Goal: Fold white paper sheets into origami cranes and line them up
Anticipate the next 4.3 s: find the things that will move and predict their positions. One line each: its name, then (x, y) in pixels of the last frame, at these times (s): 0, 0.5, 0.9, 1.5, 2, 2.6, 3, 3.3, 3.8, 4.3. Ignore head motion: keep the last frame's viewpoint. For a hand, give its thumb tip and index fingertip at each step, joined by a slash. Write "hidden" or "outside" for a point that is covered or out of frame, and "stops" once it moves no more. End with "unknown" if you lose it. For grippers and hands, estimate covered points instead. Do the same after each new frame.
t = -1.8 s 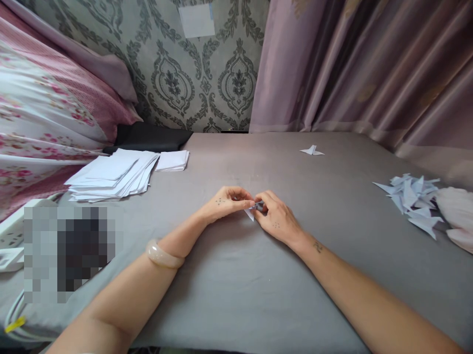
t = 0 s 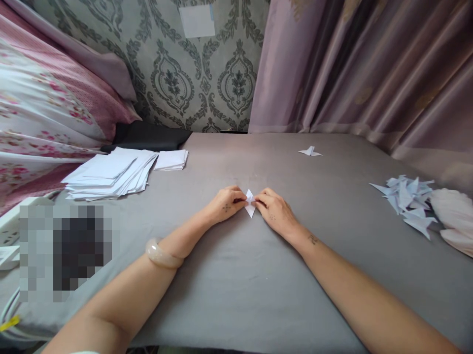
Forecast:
left hand: (248, 202)/(248, 205) (248, 202)/(245, 206) (248, 202)/(247, 203) (247, 201)/(243, 205) (240, 190)/(245, 186) (255, 201)/(250, 197) (253, 200)/(249, 201) stops
right hand: (255, 202)/(251, 203) (255, 202)/(254, 206) (254, 201)/(254, 204) (253, 200)/(252, 203) (268, 196)/(261, 188) (264, 198)/(257, 193) (262, 199)/(256, 198) (261, 199)/(255, 198) (257, 197)/(253, 198) (251, 190)/(252, 199)

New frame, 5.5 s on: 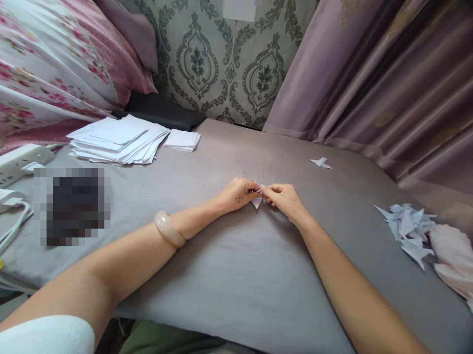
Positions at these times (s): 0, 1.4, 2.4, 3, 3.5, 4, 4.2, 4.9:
right hand: (260, 187)/(262, 198) (261, 193)/(264, 200) (262, 194)/(266, 198) (262, 195)/(267, 198) (266, 193)/(266, 198) (264, 196)/(262, 196) (265, 196)/(263, 196) (269, 193)/(264, 192)

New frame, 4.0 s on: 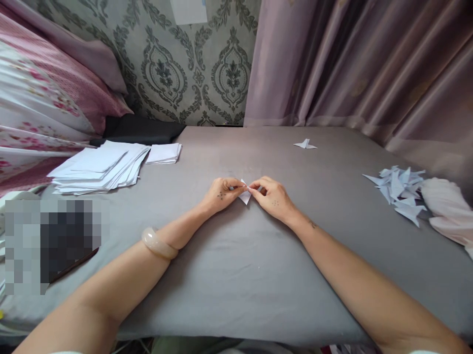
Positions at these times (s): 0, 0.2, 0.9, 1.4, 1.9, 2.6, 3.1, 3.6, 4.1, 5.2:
left hand: (247, 188)/(247, 191) (247, 188)/(248, 191) (243, 190)/(240, 190) (245, 192)/(235, 193) (239, 193)/(243, 191) (238, 193)/(239, 186) (240, 192)/(240, 194) stops
right hand: (250, 190)/(249, 190) (250, 190)/(249, 191) (254, 186)/(250, 186) (258, 188)/(253, 186) (262, 185)/(255, 182) (248, 189)/(246, 192) (247, 191)/(243, 190) (247, 192)/(244, 192) (251, 193)/(245, 191) (236, 186)/(243, 194)

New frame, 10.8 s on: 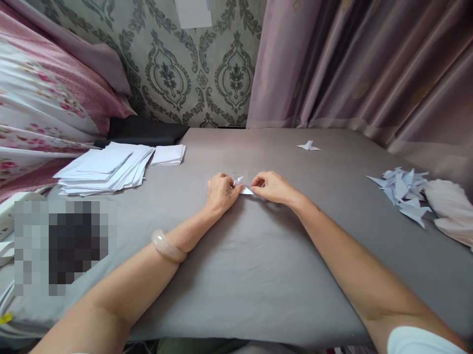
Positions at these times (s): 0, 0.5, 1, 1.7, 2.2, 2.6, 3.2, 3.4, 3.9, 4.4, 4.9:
white origami crane: (242, 187) (241, 188) (244, 185) (244, 184) (279, 148) (283, 143) stops
left hand: (241, 185)/(235, 190) (230, 185)/(236, 185) (234, 188)/(238, 188) (234, 188)/(241, 186) (235, 185)/(236, 182) (237, 183)/(236, 182) (237, 182)/(236, 182) (236, 182)/(236, 182) (237, 186)/(237, 184) (158, 160)/(160, 160) (168, 153)/(163, 148)
right hand: (253, 190)/(253, 190) (250, 197)/(249, 192) (253, 191)/(249, 192) (247, 189)/(248, 192) (284, 152)/(282, 153) (279, 146)/(283, 146) (282, 146)/(285, 146) (283, 153)/(282, 151) (265, 190)/(262, 187) (264, 186)/(260, 184) (263, 184)/(259, 183)

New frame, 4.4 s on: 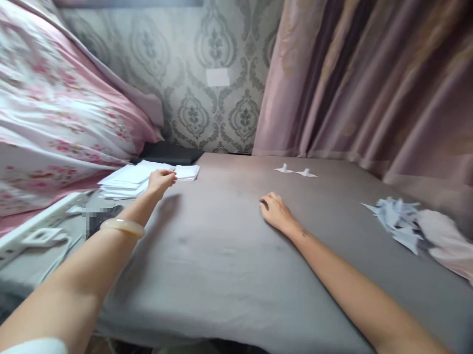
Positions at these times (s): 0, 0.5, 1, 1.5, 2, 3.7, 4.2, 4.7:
white square paper sheet: hidden (186, 170) (190, 170) (190, 170) (190, 170) hidden (185, 167) (219, 175)
left hand: (178, 175)/(178, 176) (185, 171)/(181, 167) (194, 173)/(184, 172) (187, 175)/(182, 171) (192, 171)/(183, 169) unknown

